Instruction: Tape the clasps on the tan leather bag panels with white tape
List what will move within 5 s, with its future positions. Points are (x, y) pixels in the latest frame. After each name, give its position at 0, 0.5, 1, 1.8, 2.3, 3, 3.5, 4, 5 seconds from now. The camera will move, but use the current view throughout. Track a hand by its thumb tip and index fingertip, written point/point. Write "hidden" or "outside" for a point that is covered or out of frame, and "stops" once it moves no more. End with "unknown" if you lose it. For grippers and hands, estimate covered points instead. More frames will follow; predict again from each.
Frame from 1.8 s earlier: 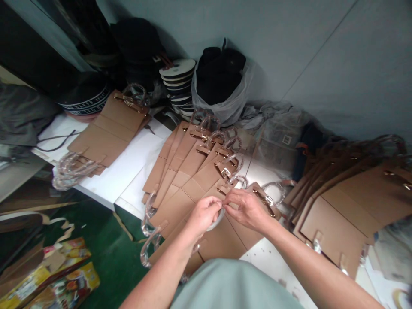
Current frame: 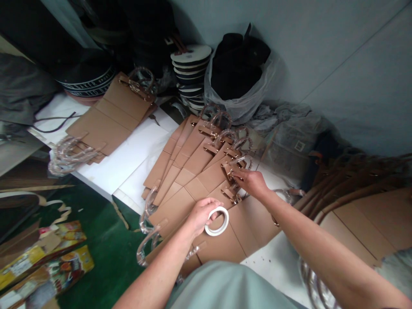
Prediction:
white tape roll: (217, 221) (214, 221) (190, 238) (182, 243) (167, 238) (149, 215) (153, 207) (146, 259) (176, 233)
tan leather bag panel: (243, 232) (243, 232) (243, 232) (239, 251) (196, 240) (198, 207) (202, 196) (207, 213) (290, 183)
tan leather bag panel: (196, 240) (196, 240) (196, 240) (196, 240) (171, 247) (171, 207) (177, 205) (182, 235) hidden
left hand: (221, 202)/(222, 206) (217, 202)/(219, 203) (202, 217)/(193, 228) (201, 229)/(198, 221) (186, 224)/(192, 220) (169, 203)/(170, 198) (179, 199)/(176, 197) (187, 256)/(178, 246) (194, 222)/(191, 223)
right hand: (236, 177)/(232, 176) (238, 177)/(237, 173) (272, 238)/(274, 236) (280, 251)/(275, 242) (231, 241)/(229, 240) (231, 202)/(231, 199) (230, 200)/(229, 197) (237, 206)/(226, 203) (349, 178)/(360, 175)

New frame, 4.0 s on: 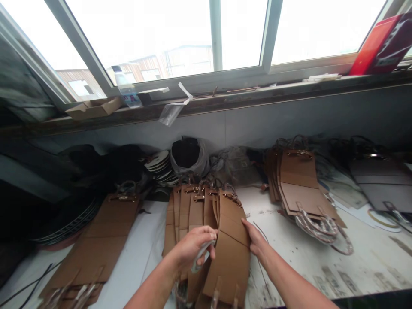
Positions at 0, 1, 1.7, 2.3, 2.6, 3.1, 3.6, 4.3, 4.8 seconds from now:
white tape roll: (202, 256) (211, 249) (232, 223) (231, 220) (224, 219) (221, 215) (219, 228) stops
tan leather bag panel: (230, 247) (258, 183) stops
left hand: (218, 235)/(213, 240) (216, 231)/(217, 241) (234, 219)/(231, 219) (231, 216)/(229, 217) (227, 215)/(230, 217) (225, 210)/(228, 213) (218, 212)/(219, 217) (216, 217)/(217, 220) (215, 218)/(217, 221)
right hand: (241, 219)/(235, 224) (260, 163)/(264, 159) (233, 217)/(236, 223) (232, 214)/(233, 220) (230, 215)/(231, 217) (230, 211)/(229, 212) (226, 189)/(229, 193) (223, 188)/(225, 189) (223, 189)/(223, 190)

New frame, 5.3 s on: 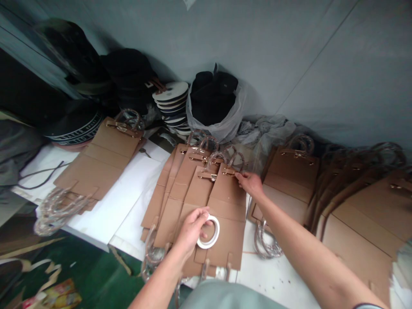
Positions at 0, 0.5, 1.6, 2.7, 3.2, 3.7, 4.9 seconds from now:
white tape roll: (207, 232) (208, 231) (209, 228) (207, 198) (201, 193) (196, 192) (194, 194)
left hand: (208, 213)/(209, 216) (212, 214)/(212, 217) (216, 227)/(218, 229) (211, 183)/(211, 183) (201, 179)/(203, 179) (193, 179)/(194, 179) (192, 181)/(193, 180)
right hand: (236, 172)/(238, 181) (244, 177)/(248, 182) (220, 222)/(221, 217) (221, 177)/(222, 180) (217, 179)/(218, 181) (214, 178)/(214, 181) (212, 179)/(214, 182)

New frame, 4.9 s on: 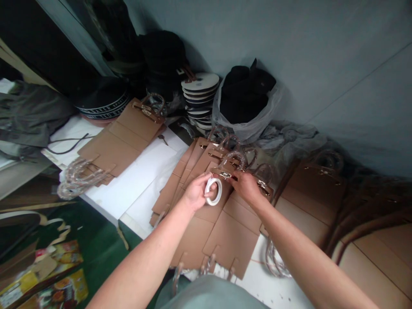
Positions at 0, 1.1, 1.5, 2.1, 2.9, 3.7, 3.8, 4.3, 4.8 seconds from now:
white tape roll: (213, 191) (214, 228) (236, 251) (233, 256) (227, 234) (211, 186) (210, 181) (215, 178) (214, 177)
left hand: (213, 176)/(213, 176) (229, 214)/(225, 208) (245, 254)/(240, 235) (246, 257)/(241, 250) (233, 212)/(230, 213) (217, 172)/(217, 174) (217, 167)/(216, 170) (226, 168)/(225, 170) (224, 164)/(222, 168)
right hand: (229, 178)/(231, 181) (237, 205)/(235, 199) (243, 251)/(239, 253) (250, 252)/(245, 254) (246, 209)/(242, 213) (234, 160)/(230, 161) (232, 156)/(229, 158) (237, 156)/(235, 159) (231, 152)/(227, 155)

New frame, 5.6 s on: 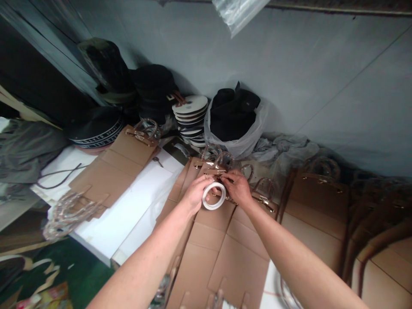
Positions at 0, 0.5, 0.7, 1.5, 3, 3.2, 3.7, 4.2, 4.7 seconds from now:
white tape roll: (214, 196) (213, 197) (214, 200) (215, 198) (176, 269) (179, 290) outside (161, 277) (163, 275)
tan leather bag panel: (243, 250) (243, 250) (243, 250) (243, 250) (242, 246) (239, 241) (239, 240) (236, 239) (217, 237)
tan leather bag panel: (202, 248) (202, 248) (202, 248) (202, 248) (202, 248) (202, 248) (202, 248) (202, 248) (193, 234)
left hand: (214, 180)/(216, 179) (215, 182)/(218, 178) (217, 185)/(220, 182) (221, 186)/(220, 190) (190, 239)/(184, 255) (198, 261)/(188, 275) (193, 290)/(181, 302) (178, 253)/(174, 257) (190, 252)/(183, 251)
right hand: (223, 178)/(219, 178) (224, 176)/(220, 177) (226, 177)/(221, 177) (224, 179)/(220, 178) (264, 224)/(269, 215) (265, 240)/(273, 233) (264, 258)/(270, 249) (270, 244)/(268, 242) (246, 240)/(245, 240)

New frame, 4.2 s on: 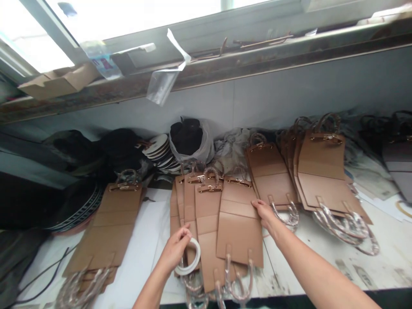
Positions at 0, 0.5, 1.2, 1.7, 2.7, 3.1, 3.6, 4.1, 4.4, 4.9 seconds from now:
white tape roll: (187, 256) (188, 252) (202, 262) (203, 267) (242, 228) (238, 216) (230, 211) (233, 220) (227, 225) (226, 225)
tan leather bag panel: (239, 221) (226, 229) (254, 232) (292, 168) (268, 171) stops
tan leather bag panel: (207, 235) (202, 229) (229, 232) (256, 174) (245, 158) stops
left hand: (192, 234)/(191, 241) (198, 228)/(195, 233) (217, 243)/(215, 249) (206, 245)/(207, 256) (243, 211)/(241, 207) (240, 209)/(234, 206) (234, 206)/(237, 209) (230, 200)/(229, 204) (226, 204)/(226, 210) (224, 205)/(225, 210)
right hand: (251, 200)/(252, 202) (237, 208)/(238, 210) (263, 212)/(258, 209) (298, 146)/(295, 147) (239, 208)/(242, 214) (239, 207)/(241, 212) (239, 205)/(236, 206) (233, 192)/(234, 196) (226, 173)/(227, 175) (224, 173)/(225, 175)

